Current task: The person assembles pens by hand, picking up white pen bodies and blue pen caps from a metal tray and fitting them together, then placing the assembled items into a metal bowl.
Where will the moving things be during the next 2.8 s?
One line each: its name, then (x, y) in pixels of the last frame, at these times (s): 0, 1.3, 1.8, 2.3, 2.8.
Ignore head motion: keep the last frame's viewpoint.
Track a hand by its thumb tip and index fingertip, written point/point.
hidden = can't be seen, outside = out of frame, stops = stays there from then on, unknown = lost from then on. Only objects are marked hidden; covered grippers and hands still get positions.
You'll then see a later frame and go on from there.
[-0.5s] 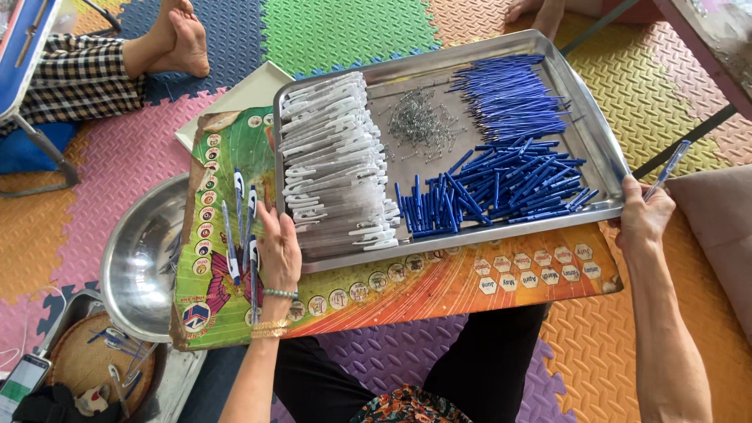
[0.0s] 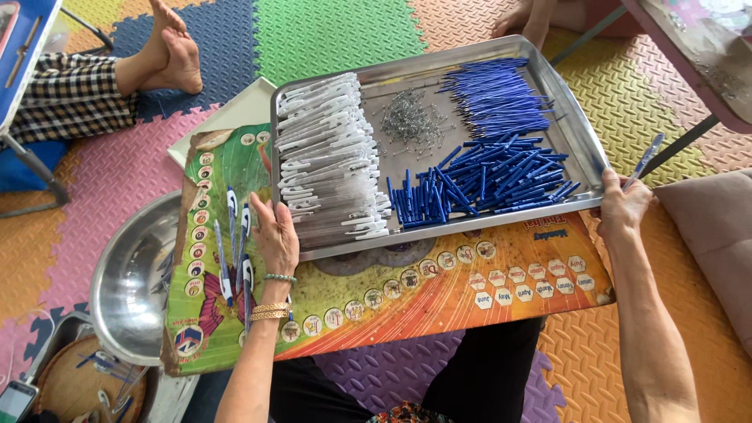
metal tray of pen parts: (435, 146) (432, 130) (430, 131) (435, 132) (441, 137)
blue pen: (643, 161) (629, 144) (627, 142) (631, 146) (640, 151)
left hand: (281, 208)/(252, 193) (295, 185)/(265, 169) (295, 187)/(266, 170) (306, 226)/(283, 200) (301, 222)/(276, 202)
right hand: (610, 165)/(607, 178) (600, 151)/(599, 162) (598, 149)/(594, 164) (601, 152)/(597, 164) (611, 154)/(606, 169)

